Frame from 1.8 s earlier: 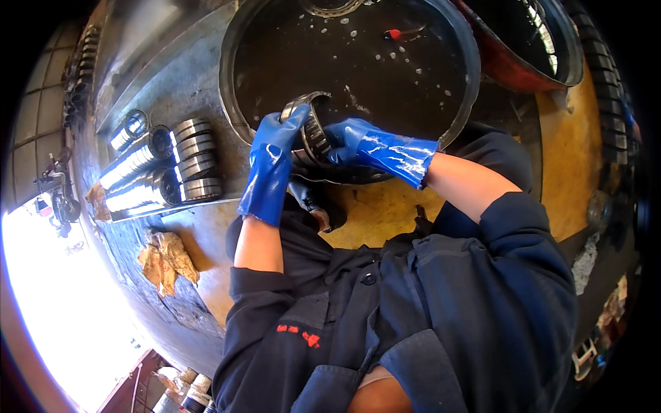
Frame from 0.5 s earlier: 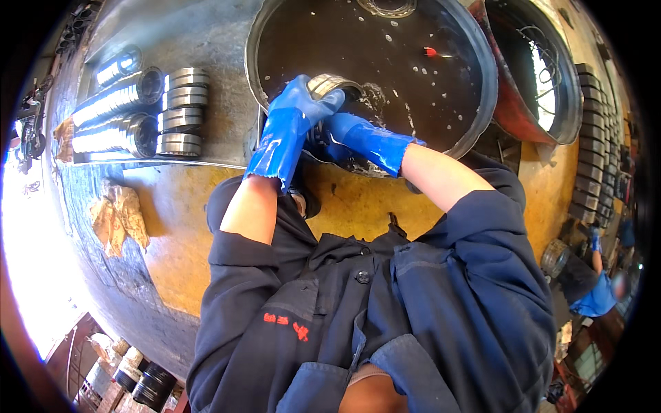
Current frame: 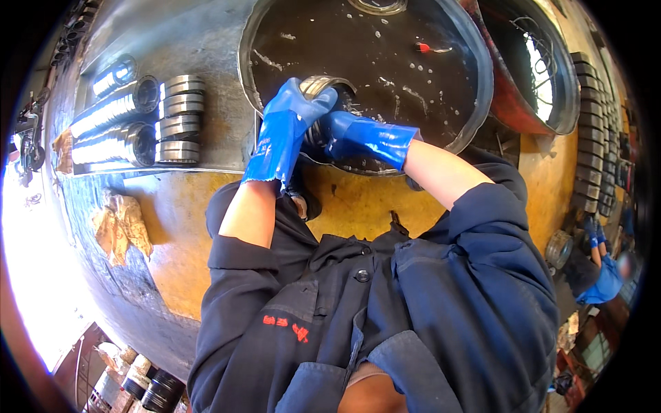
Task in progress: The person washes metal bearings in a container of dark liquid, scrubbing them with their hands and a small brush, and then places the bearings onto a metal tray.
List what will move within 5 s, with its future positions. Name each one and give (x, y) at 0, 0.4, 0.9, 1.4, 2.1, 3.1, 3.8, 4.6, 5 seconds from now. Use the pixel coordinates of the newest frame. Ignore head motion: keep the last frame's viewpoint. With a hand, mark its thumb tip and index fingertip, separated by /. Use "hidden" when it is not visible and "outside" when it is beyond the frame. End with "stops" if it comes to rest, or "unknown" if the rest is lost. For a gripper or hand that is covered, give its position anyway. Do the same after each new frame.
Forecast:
steel roller bearing: (326, 112) (324, 116) (320, 113) (327, 111) (327, 111) (328, 112) (325, 112) (335, 97) (338, 108)
small brush with red-tipped handle: (426, 49) (426, 49) (426, 49) (426, 49) (426, 49) (426, 49) (426, 49) (410, 50) (400, 79)
left hand: (332, 94)/(297, 85) (331, 94)/(300, 84) (330, 95)/(299, 88) (335, 95)/(300, 85) (338, 95)/(305, 88) (342, 97)/(300, 84) (337, 97)/(305, 86) (343, 115)/(313, 81) (334, 126)/(318, 87)
right hand: (330, 146)/(321, 138) (331, 130)/(325, 127) (322, 147)/(313, 139) (330, 141)/(321, 135) (332, 132)/(327, 128) (319, 123)/(313, 118) (338, 123)/(339, 118) (411, 42)/(402, 41) (408, 63)/(398, 62)

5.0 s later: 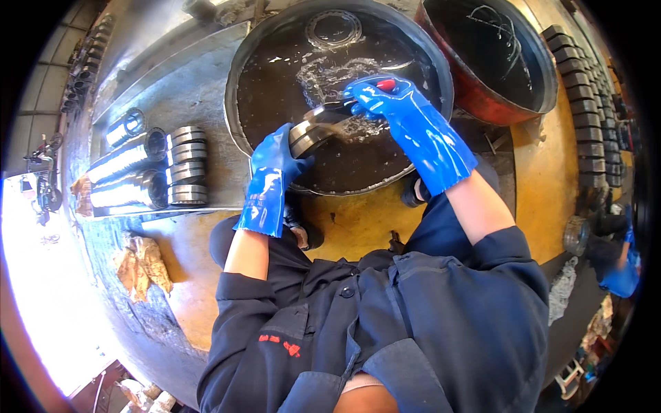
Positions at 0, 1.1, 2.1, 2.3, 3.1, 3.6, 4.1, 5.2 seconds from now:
steel roller bearing: (312, 140) (319, 132) (303, 139) (301, 142) (298, 146) (303, 144) (294, 146) (304, 135)
small brush with red-tipped handle: (349, 103) (389, 86) (381, 95) (386, 92) (374, 101) (391, 104) (395, 78) (322, 82)
left hand: (310, 157)/(292, 125) (327, 146)/(315, 118) (330, 140)/(319, 126) (299, 160)/(280, 126) (328, 138)/(319, 128) (303, 159)/(292, 131) (292, 137)/(280, 135) (295, 129)/(302, 123)
right hand: (351, 87)/(347, 88) (364, 89)/(354, 105) (354, 108)/(351, 104) (357, 93)/(344, 104) (355, 100)/(351, 110) (362, 113)/(351, 123) (388, 69)/(388, 76) (288, 142)/(303, 136)

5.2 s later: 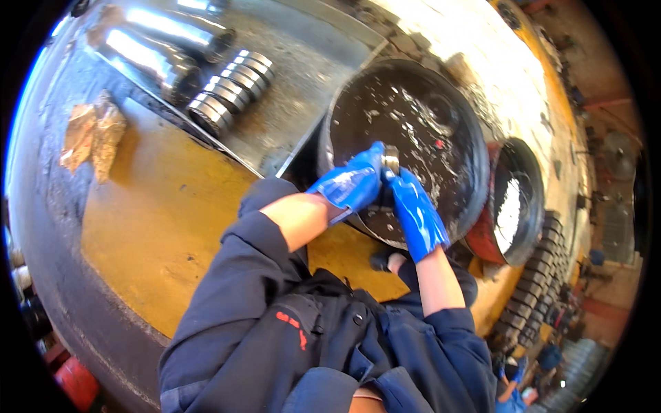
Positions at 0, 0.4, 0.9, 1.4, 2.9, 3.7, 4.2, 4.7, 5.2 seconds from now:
steel roller bearing: (387, 170) (410, 197) (406, 215) (410, 219) (403, 215) (409, 213) (383, 130) (253, 138) (259, 142)
left hand: (386, 160)/(386, 158) (405, 152)/(413, 161) (411, 173)/(428, 192) (425, 185)/(440, 207) (420, 180)/(430, 208) (429, 181)/(437, 210) (383, 98)/(402, 109) (241, 123)/(256, 124) (245, 125)/(256, 124)
right hand: (384, 168)/(382, 169) (409, 183)/(422, 189) (411, 204)/(422, 206) (419, 201)/(423, 202) (411, 200)/(414, 201) (419, 198)/(423, 206) (404, 130)/(408, 141) (247, 132)/(256, 138) (272, 110)/(268, 118)

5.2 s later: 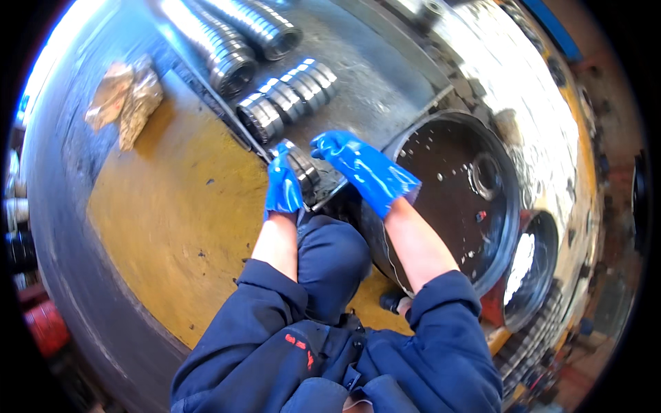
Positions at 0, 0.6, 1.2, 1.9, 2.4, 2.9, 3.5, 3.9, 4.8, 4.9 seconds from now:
steel roller bearing: (299, 170) (280, 148) stops
steel roller bearing: (485, 176) (485, 176) (479, 166) (453, 183) (435, 217) (421, 237) (409, 223) (411, 222) (414, 223) (415, 225)
steel roller bearing: (260, 118) (251, 114) (241, 104) stops
left hand: (284, 146)/(296, 148) (332, 87)/(338, 89) (423, 163)/(422, 168) (416, 175)/(396, 190) (416, 176)/(424, 186) (424, 196)/(424, 206) (414, 221)/(399, 189) (419, 226)/(405, 195) (427, 232)/(417, 206) (428, 238)/(423, 210)
right hand: (319, 141)/(312, 147) (427, 267)/(424, 258) (458, 179)/(463, 174) (429, 197)/(429, 192) (429, 218)/(426, 217) (410, 235)/(404, 223) (388, 237)/(383, 227) (377, 213)/(376, 207) (383, 230)/(381, 220) (378, 229)/(377, 217)

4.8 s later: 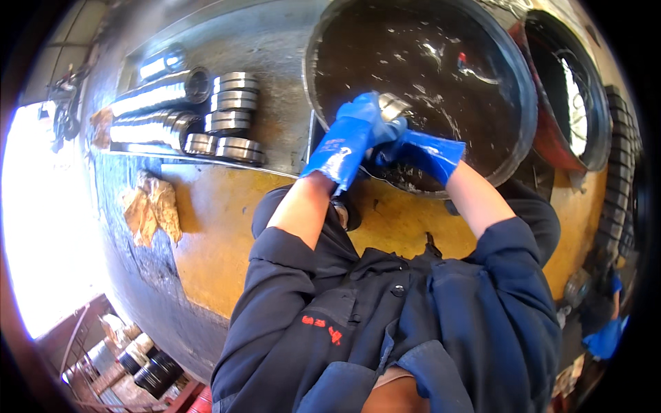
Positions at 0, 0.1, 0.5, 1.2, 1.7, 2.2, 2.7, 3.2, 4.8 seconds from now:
left hand: (408, 123)/(386, 103) (408, 129)/(390, 104) (400, 127)/(372, 103) (397, 126)/(368, 104) (389, 125)/(360, 104) (398, 124)/(370, 102) (397, 123)/(367, 101) (399, 125)/(365, 98) (390, 118)/(367, 103)
right hand: (375, 148)/(368, 139) (368, 150)/(360, 141) (361, 146)/(353, 134) (368, 155)/(357, 145) (357, 144)/(348, 136) (359, 136)/(352, 123) (363, 123)/(355, 120) (354, 136)/(348, 125) (367, 151)/(359, 143)

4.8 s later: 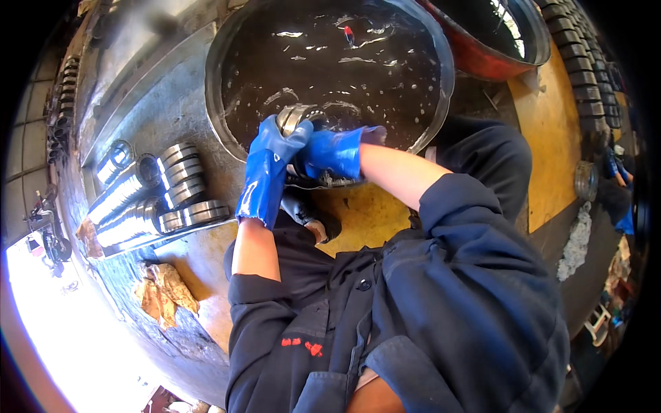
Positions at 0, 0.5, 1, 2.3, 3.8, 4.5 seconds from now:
small brush with red-tipped handle: (349, 36) (349, 36) (340, 41) (320, 111) (435, 93) (410, 89)
left hand: (304, 124)/(283, 121) (289, 119)/(286, 122) (286, 122)/(285, 128) (267, 113)/(277, 116) (300, 142)/(291, 134) (283, 110)/(285, 116)
right hand: (305, 162)/(296, 158) (346, 76)/(358, 71) (354, 64)/(358, 59) (323, 102)/(320, 97) (359, 89)/(360, 96) (338, 109)/(331, 110)

